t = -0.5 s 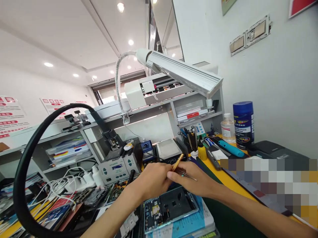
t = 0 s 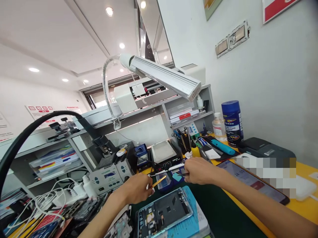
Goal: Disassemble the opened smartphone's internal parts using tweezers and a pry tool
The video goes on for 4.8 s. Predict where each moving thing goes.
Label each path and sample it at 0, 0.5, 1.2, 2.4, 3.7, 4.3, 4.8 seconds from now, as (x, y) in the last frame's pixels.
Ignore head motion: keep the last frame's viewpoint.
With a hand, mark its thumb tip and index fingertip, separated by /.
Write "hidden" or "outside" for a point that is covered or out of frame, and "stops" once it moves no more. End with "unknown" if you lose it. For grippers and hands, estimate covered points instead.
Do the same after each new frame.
opened smartphone with exposed internals: (164, 213) (164, 213) (164, 213) (164, 213) (162, 210) (157, 204) (161, 206)
gold-handled pry tool: (158, 182) (162, 189) stops
left hand: (153, 192)/(152, 184) (154, 194)/(156, 188) (163, 205)/(154, 156) (150, 147)/(148, 140) outside/(145, 209) (131, 218)/(138, 212) (135, 224)/(141, 208)
right hand: (180, 177)/(179, 170) (175, 173)/(173, 166) (168, 182)/(162, 154) (152, 159)/(146, 156) (179, 217)/(169, 189) (172, 201)/(171, 199) (178, 203)/(175, 196)

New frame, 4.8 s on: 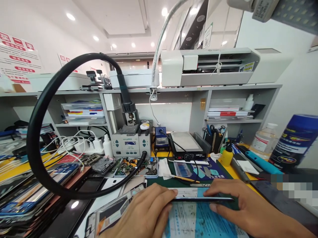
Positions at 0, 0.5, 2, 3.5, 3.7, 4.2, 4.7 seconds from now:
left hand: (167, 207)/(175, 194) (173, 201)/(185, 201) (175, 200)/(185, 201) (173, 205)/(185, 204) (173, 206)/(186, 204) (173, 205)/(187, 200) (174, 205)/(186, 200)
right hand: (210, 204)/(205, 195) (209, 200)/(198, 198) (213, 200)/(193, 196) stops

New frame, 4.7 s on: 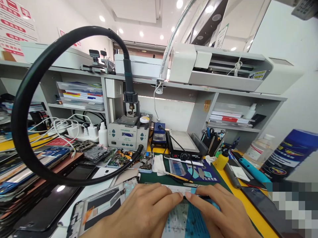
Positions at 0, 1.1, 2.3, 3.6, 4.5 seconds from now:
left hand: (170, 204)/(182, 200) (165, 203)/(181, 199) (162, 208)/(187, 195) stops
right hand: (211, 204)/(189, 199) (212, 207)/(186, 199) (201, 201)/(195, 188) (198, 200)/(193, 186) (201, 204)/(194, 190)

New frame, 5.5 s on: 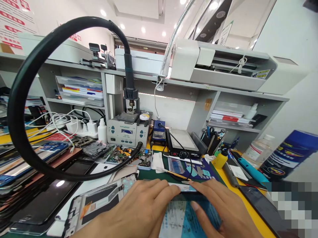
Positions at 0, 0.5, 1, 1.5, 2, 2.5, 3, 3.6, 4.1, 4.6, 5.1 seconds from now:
opened smartphone with exposed internals: (186, 193) (187, 193) (187, 194) (186, 206) (179, 220) (175, 220) (176, 221) stops
left hand: (159, 203)/(180, 193) (158, 206)/(183, 194) (158, 205)/(185, 193) (166, 217)/(181, 212) (165, 226)/(168, 231) (172, 236)/(178, 197) outside/(175, 196) outside/(176, 197) (167, 237)/(175, 197) (167, 228)/(177, 193) (168, 231)/(177, 192)
right hand: (199, 202)/(192, 187) (199, 202)/(192, 187) (187, 196)/(185, 176) (204, 211)/(196, 207) (191, 236)/outside (187, 237)/(179, 209) (191, 237)/(180, 206) (194, 232)/(185, 214) (186, 230)/(180, 211) (193, 230)/(185, 216) (193, 232)/(184, 215)

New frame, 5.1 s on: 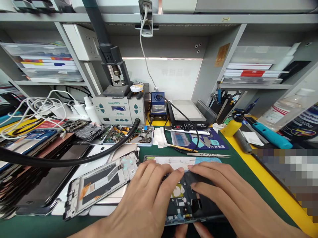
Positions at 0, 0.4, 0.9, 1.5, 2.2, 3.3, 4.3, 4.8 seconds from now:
opened smartphone with exposed internals: (185, 198) (185, 195) (188, 197) (187, 198) (187, 200) (186, 197) (192, 190) (188, 189)
left hand: (173, 205)/(181, 170) (171, 208)/(181, 172) (172, 208)/(184, 172) (175, 212)/(184, 171) (174, 211)/(185, 170) (174, 209)/(183, 168) (174, 205)/(178, 165) (179, 206)/(178, 169)
right hand: (202, 206)/(191, 191) (203, 202)/(189, 176) (208, 202)/(194, 177) (203, 202)/(191, 178) (200, 205)/(190, 180) (199, 204)/(190, 178) (235, 145)/(231, 142) (203, 148)/(204, 147)

